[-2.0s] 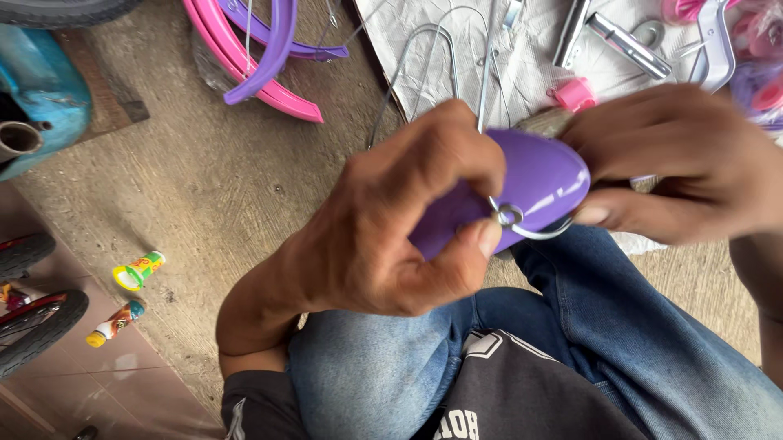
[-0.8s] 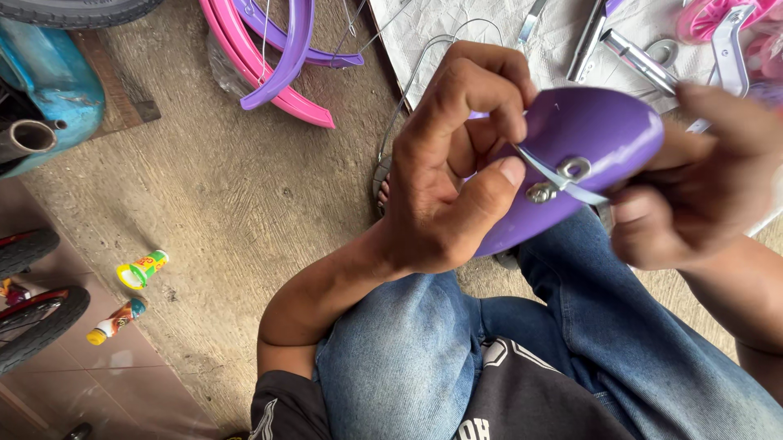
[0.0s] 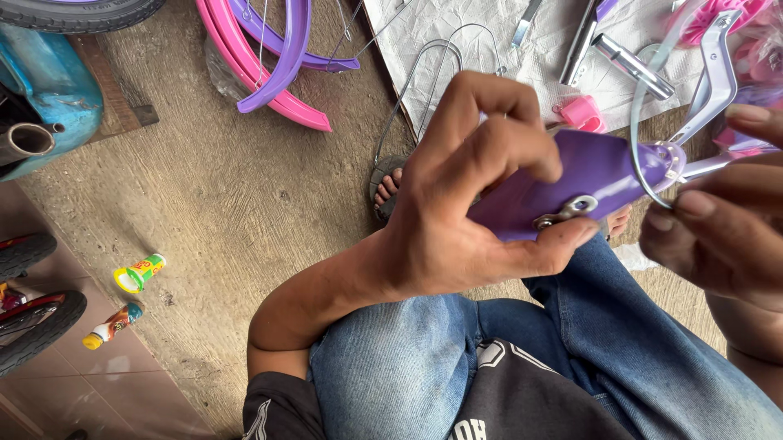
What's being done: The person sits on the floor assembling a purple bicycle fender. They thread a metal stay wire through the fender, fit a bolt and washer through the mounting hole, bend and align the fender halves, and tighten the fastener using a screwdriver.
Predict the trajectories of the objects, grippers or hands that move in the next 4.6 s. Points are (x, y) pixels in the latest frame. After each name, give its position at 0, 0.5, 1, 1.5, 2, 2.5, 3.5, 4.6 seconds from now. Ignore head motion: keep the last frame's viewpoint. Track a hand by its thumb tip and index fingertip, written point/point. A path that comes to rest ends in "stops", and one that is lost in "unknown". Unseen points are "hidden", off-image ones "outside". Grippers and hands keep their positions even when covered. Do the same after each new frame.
purple bicycle fender: (569, 183) (520, 177) (527, 160) (571, 129) (574, 177) (537, 198) (559, 147) (452, 192)
U-shaped metal stay wire: (636, 141) (562, 141) (538, 139) (625, 95) (606, 155) (582, 177) (548, 156) (399, 231)
left hand: (590, 218)/(553, 154) (536, 197)/(533, 144) (531, 180)/(526, 66) (567, 208)/(552, 116) (549, 206)/(544, 168) (568, 210)/(507, 193) (561, 202)/(480, 184) (372, 233)/(373, 223)
right hand: (645, 196)/(683, 200) (597, 200)/(610, 188) (596, 167)/(622, 134) (675, 137)/(682, 99) (700, 157)/(709, 124) (675, 228)/(680, 197) (598, 191)/(618, 178) (480, 212)/(474, 204)

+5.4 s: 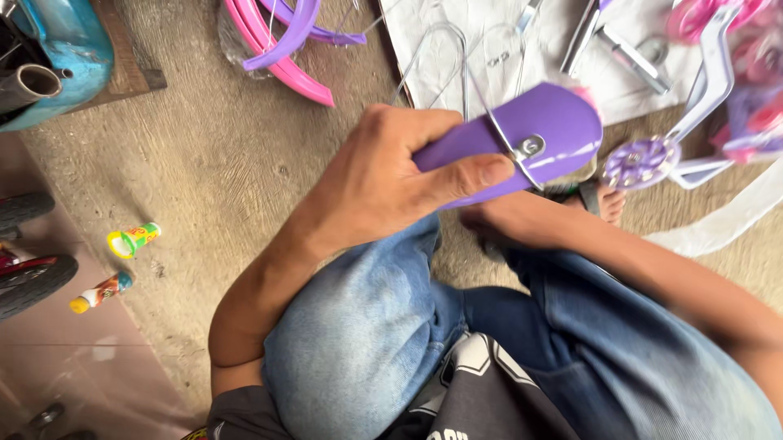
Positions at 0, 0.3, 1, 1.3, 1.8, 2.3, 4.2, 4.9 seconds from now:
purple bicycle fender: (514, 144) (528, 126) (454, 116) (457, 121) (497, 141) (413, 60) outside (523, 66)
U-shaped metal stay wire: (504, 141) (539, 110) (477, 80) (468, 70) (516, 62) hidden outside (516, 9)
left hand: (511, 173)/(454, 175) (538, 167)/(470, 166) (490, 151)/(476, 124) (451, 127)/(441, 158) (483, 168)/(477, 75) (423, 44)/outside outside (518, 82)/(498, 21)
right hand: (471, 238)/(472, 235) (644, 189)/(648, 164) (596, 205)/(574, 169) (523, 172)/(510, 122) (557, 178)/(513, 131) (443, 36)/outside outside (530, 85)/(534, 56)

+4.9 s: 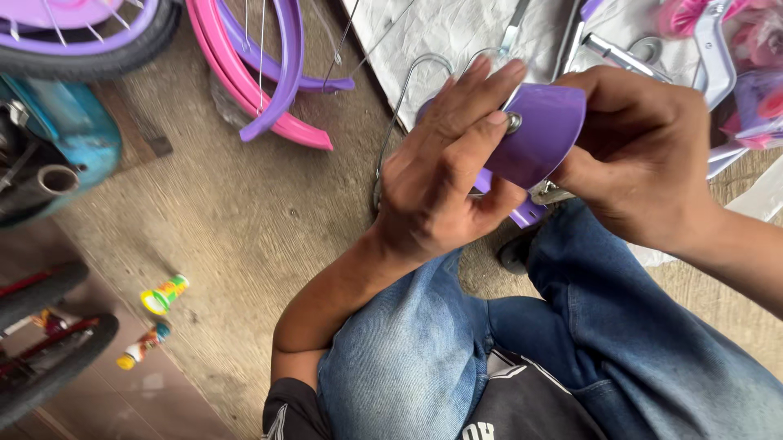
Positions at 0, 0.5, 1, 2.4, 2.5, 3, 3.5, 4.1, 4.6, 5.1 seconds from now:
purple bicycle fender: (526, 141) (521, 135) (495, 130) (484, 155) (482, 151) (483, 147) (489, 141) (494, 150) (491, 154) (491, 156)
U-shaped metal stay wire: (511, 98) (533, 66) (513, 76) (506, 83) (505, 85) (503, 85) (502, 83) (498, 84) (511, 85) (512, 83)
left hand: (522, 157)/(496, 118) (511, 139)/(502, 94) (494, 130)/(486, 83) (485, 126)/(479, 92) (481, 122)/(477, 89) (481, 116)/(482, 86) (457, 112)/(482, 82) (482, 121)/(477, 95) stops
right hand: (535, 151)/(535, 120) (544, 126)/(534, 108) (521, 112)/(510, 105) (511, 124)/(486, 123) (510, 129)/(487, 122) (511, 124)/(495, 117) (514, 113)/(499, 114) stops

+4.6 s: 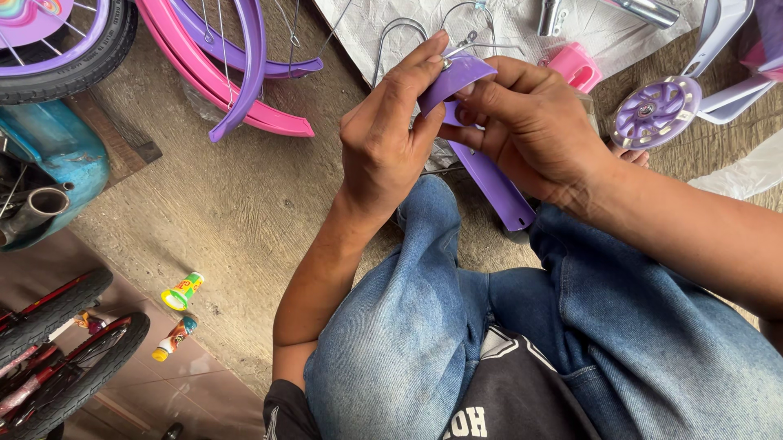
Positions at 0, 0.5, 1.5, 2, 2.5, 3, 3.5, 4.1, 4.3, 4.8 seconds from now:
purple bicycle fender: (459, 128) (460, 131) (458, 133) (458, 136) (451, 138) (447, 142) stops
right hand: (472, 85)/(460, 84) (475, 83)/(461, 83) (477, 78)/(468, 85) (482, 74)/(472, 86) (480, 76)/(467, 92) (480, 71)/(465, 88) (476, 77)/(473, 91) (473, 76)/(474, 100) (473, 75)/(474, 100) (476, 77)/(465, 98)

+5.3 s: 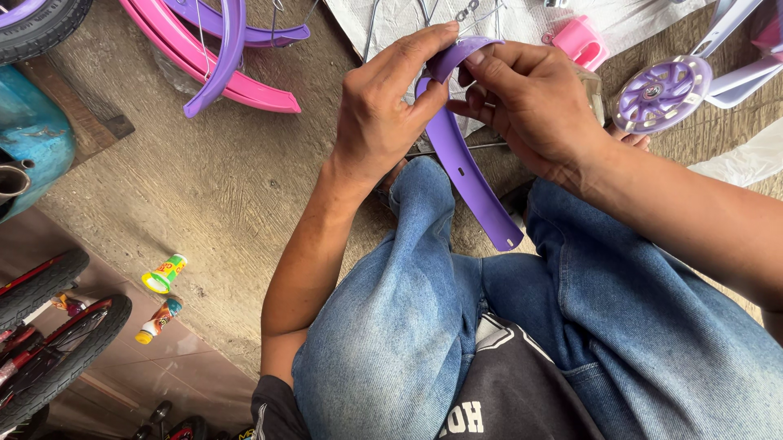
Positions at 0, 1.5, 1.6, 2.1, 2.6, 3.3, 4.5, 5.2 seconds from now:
left hand: (440, 76)/(450, 27) (450, 72)/(452, 23) (448, 72)/(453, 24) (451, 71)/(457, 22) (451, 72)/(457, 23) (451, 71)/(456, 25) (461, 74)/(462, 28) (466, 78)/(469, 33)
right hand: (478, 55)/(474, 84) (486, 49)/(472, 66) (485, 49)/(473, 64) (490, 51)/(485, 68) (486, 49)/(477, 69) (476, 39)/(463, 58) (474, 57)/(480, 29) (490, 55)/(482, 38)

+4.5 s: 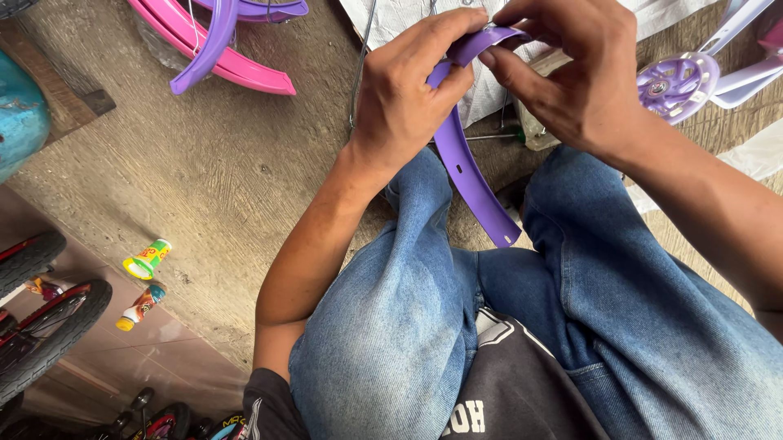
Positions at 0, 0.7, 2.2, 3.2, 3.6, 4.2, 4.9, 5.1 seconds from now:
purple bicycle fender: (448, 125) (448, 127) (517, 110) (339, 30) (386, 24) (379, 151) (404, 163) (413, 159)
U-shaped metal stay wire: hidden hidden (568, 99) outside (370, 50) (386, 132) (460, 162) (467, 154)
green-handled screwdriver: (502, 136) (502, 136) (502, 136) (502, 136) (502, 136) (491, 202) (690, 233) hidden
left hand: (471, 61)/(476, 11) (475, 66)/(484, 17) (504, 154)/(515, 107) (348, 62)/(338, 39) (376, 6)/outside (331, 148)/(347, 98) (420, 172)/(438, 141) (436, 168)/(449, 137)
right hand: (488, 42)/(497, 13) (505, 41)/(498, 22) (523, 108)/outside (560, 119)/(580, 39) (582, 138)/(583, 119) (519, 177)/(509, 155) (774, 321)/outside unknown

